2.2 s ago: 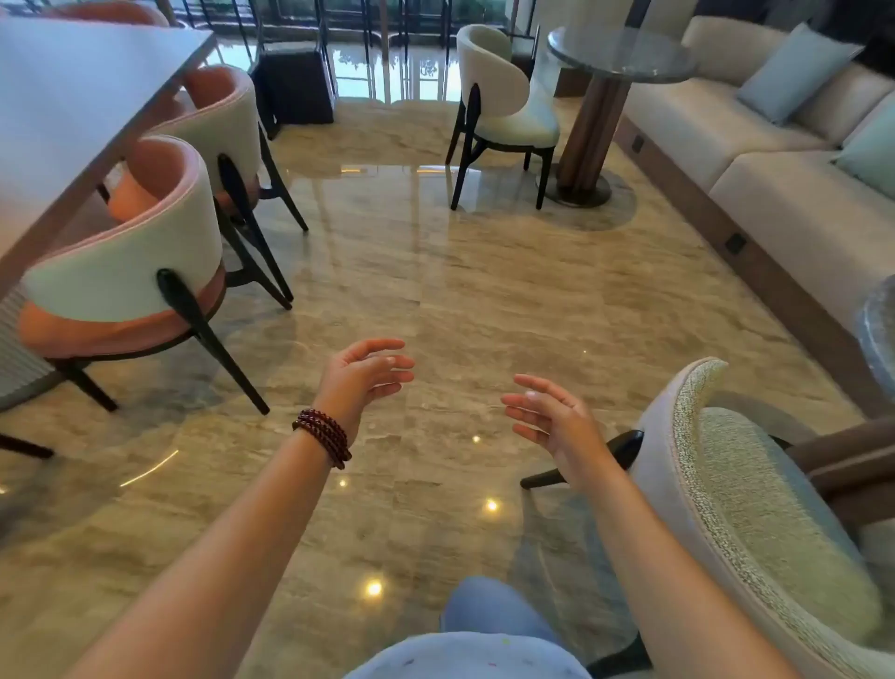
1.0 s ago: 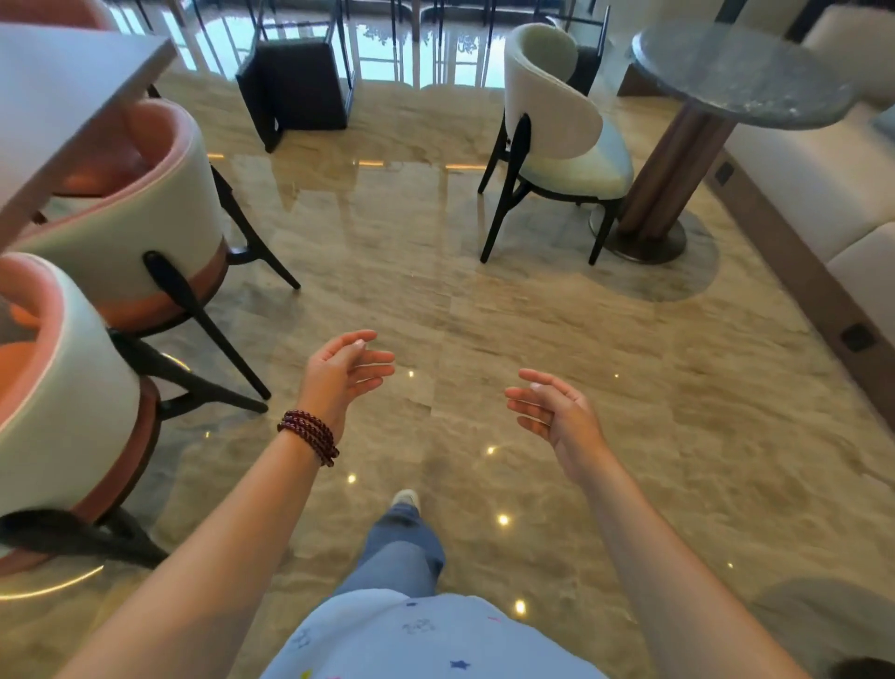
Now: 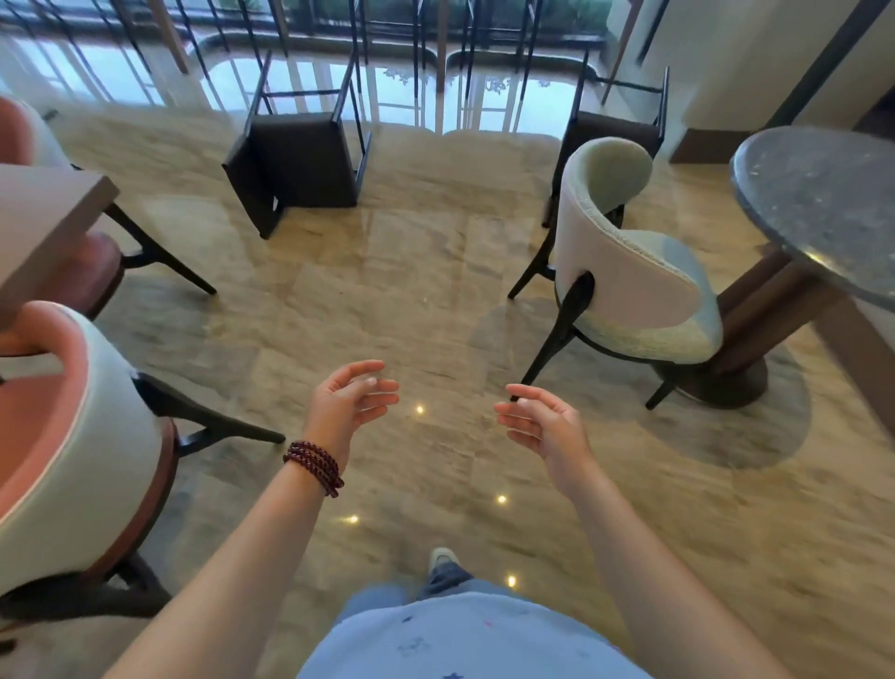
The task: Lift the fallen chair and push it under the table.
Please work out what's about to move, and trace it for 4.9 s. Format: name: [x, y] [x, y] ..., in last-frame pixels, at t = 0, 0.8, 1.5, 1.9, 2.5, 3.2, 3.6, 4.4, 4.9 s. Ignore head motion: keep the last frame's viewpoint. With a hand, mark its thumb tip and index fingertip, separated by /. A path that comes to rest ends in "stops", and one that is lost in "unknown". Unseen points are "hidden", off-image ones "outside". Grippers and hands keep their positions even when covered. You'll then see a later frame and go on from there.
left hand: [374, 381]/[386, 366] [377, 137]/[387, 131] [449, 62]/[455, 61] [489, 42]/[496, 36] [534, 29]/[542, 25] [580, 91]/[585, 89] [565, 167]/[568, 167] [552, 217]/[547, 221] [550, 215]/[548, 217]
right hand: [519, 402]/[505, 389] [467, 166]/[459, 160] [509, 95]/[503, 86] [537, 74]/[533, 67] [568, 55]/[569, 47] [605, 103]/[609, 100] [586, 169]/[589, 167] [569, 210]/[571, 208] [570, 222]/[568, 223]

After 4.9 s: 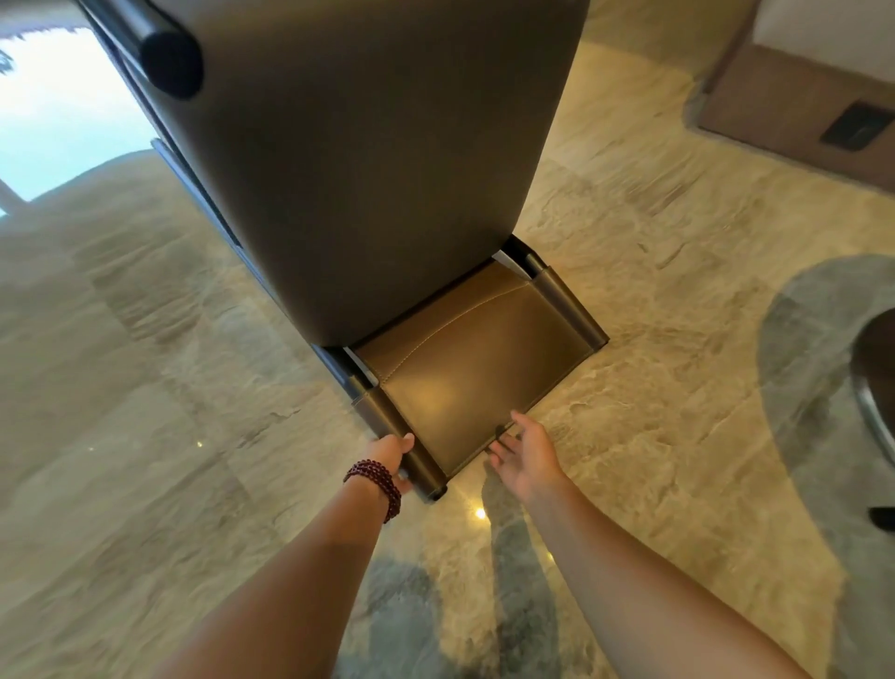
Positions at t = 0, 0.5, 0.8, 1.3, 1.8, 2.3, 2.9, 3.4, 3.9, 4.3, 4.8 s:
dark brown bar stool with black legs: [385, 161] [385, 161] [385, 161] outside outside outside outside outside outside outside outside
left hand: [416, 443]/[402, 436] [414, 408]/[397, 407] [437, 400]/[409, 384] [410, 320]/[386, 310] outside unknown
right hand: [503, 418]/[492, 420] [498, 406]/[499, 410] [520, 394]/[532, 392] [534, 290]/[563, 278] outside unknown

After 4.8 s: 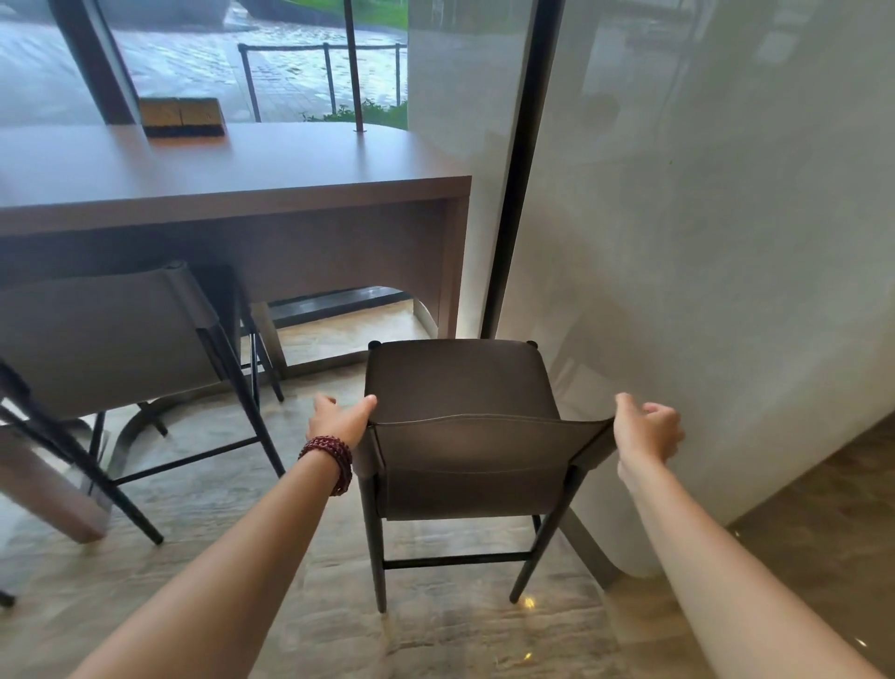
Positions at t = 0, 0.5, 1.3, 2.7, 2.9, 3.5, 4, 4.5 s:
dark brown bar stool with black legs: [461, 409] [465, 416] [377, 379] [333, 328] stops
left hand: [373, 395]/[335, 402] [393, 413]/[350, 426] [268, 375]/[254, 367] [226, 287]/[214, 305] [228, 302]/[232, 312] [168, 373]/[177, 364] outside unknown
right hand: [621, 397]/[624, 415] [577, 419]/[606, 417] [442, 361]/[472, 353] [373, 267]/[391, 287] [349, 287]/[354, 309] [276, 337]/[264, 344] outside unknown

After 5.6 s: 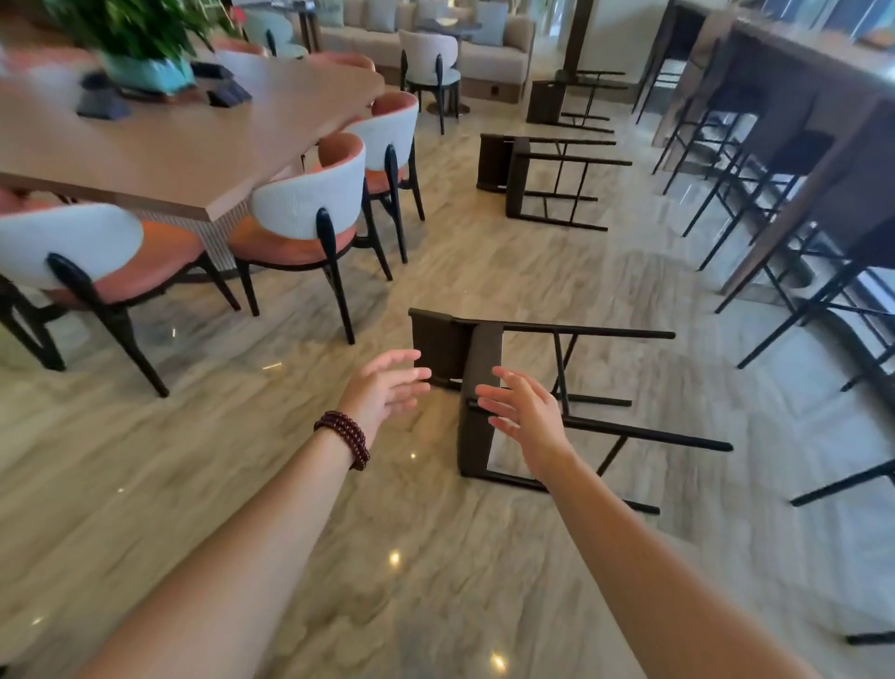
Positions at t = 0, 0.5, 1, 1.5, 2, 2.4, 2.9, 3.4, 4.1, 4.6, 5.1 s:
dark brown bar stool with black legs: [480, 396] [480, 396] [480, 396] [480, 396] [480, 396] [480, 396] [489, 400] [489, 401] [519, 369] [562, 322] [620, 289]
left hand: [418, 373]/[423, 356] [345, 264]/[354, 257] [368, 221]/[375, 218] [401, 218]/[409, 217] [407, 253]/[412, 250] [420, 294]/[430, 297] [427, 323]/[436, 316] [425, 319]/[435, 315] [469, 271]/[478, 271] [539, 222]/[551, 223] [621, 173]/[625, 173]
right hand: [503, 372]/[491, 370] [412, 279]/[407, 278] [417, 245]/[415, 246] [433, 232]/[431, 233] [418, 263]/[420, 262] [424, 316]/[426, 315] [418, 354]/[418, 352] [419, 356]/[421, 354] [435, 321]/[436, 328] unknown

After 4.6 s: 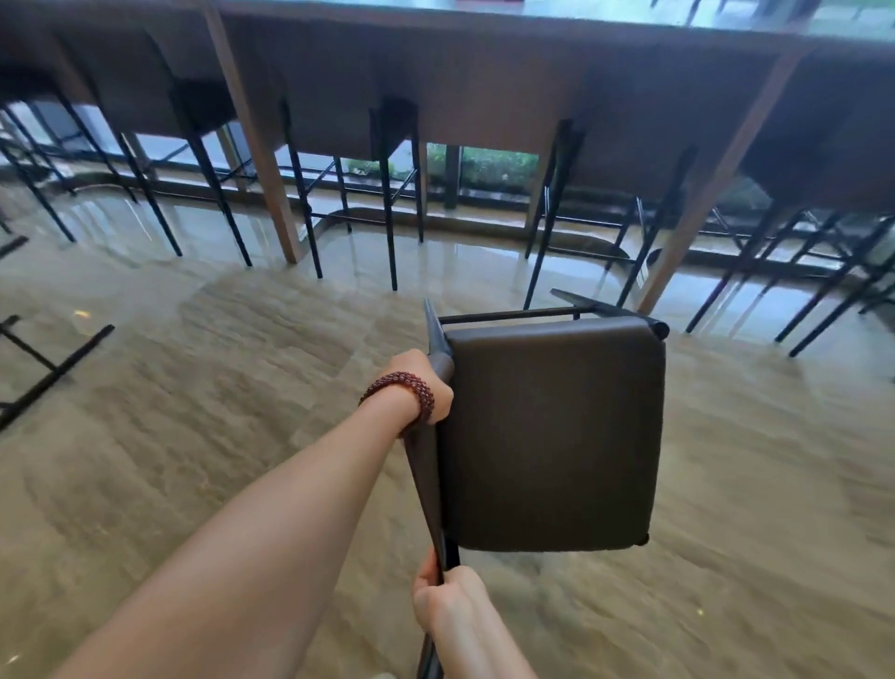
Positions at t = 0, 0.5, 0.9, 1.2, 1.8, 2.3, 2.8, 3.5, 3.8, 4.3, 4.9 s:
dark brown bar stool with black legs: [548, 434] [521, 343] [508, 281] [503, 258] [460, 218] [430, 208] [397, 202] [366, 207] stops
left hand: [434, 414]/[426, 391] [393, 233]/[390, 227] [383, 194]/[388, 201] [389, 182]/[391, 198] [402, 157]/[385, 169] [362, 133]/[364, 137] [320, 129]/[332, 129] [270, 145]/[280, 146] [274, 145]/[277, 144] [266, 121]/[227, 114] [268, 116]/[248, 138]

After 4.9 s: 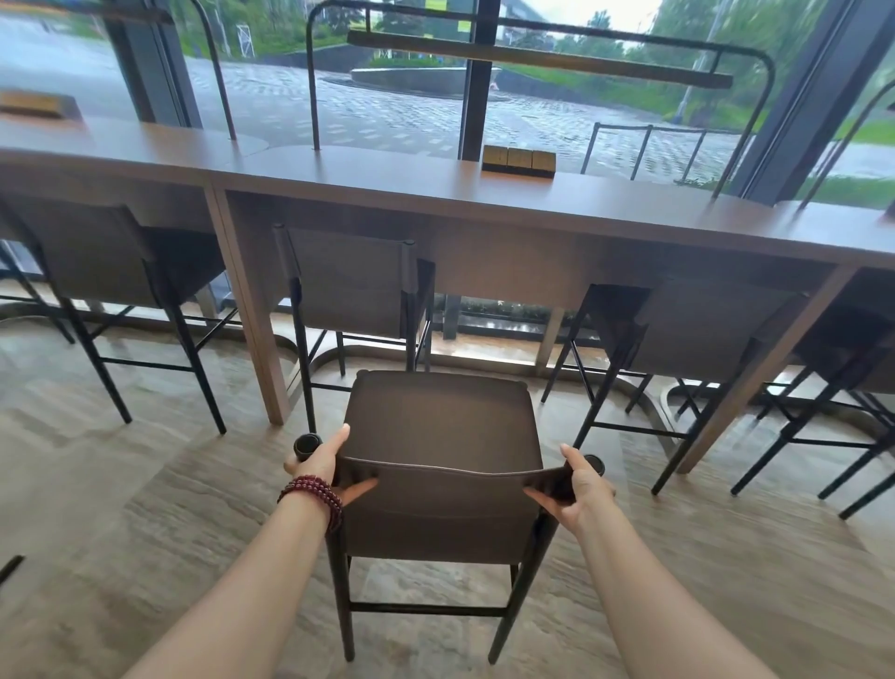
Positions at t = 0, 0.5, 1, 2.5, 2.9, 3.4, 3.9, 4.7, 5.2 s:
dark brown bar stool with black legs: [441, 455] [443, 460] [462, 426] [524, 288] [515, 289] [513, 305] [517, 301] [517, 311] [517, 311]
left hand: [359, 432]/[316, 445] [354, 464]/[326, 455] [382, 413]/[357, 410] [488, 233]/[481, 240] [481, 257]/[465, 265] unknown
right hand: [550, 443]/[574, 467] [552, 473]/[562, 460] [568, 404]/[567, 407] [596, 246]/[596, 259] [579, 263]/[577, 269] [581, 276]/[586, 285] [583, 281]/[588, 293] [556, 270]/[545, 289] [487, 292]/[475, 305]

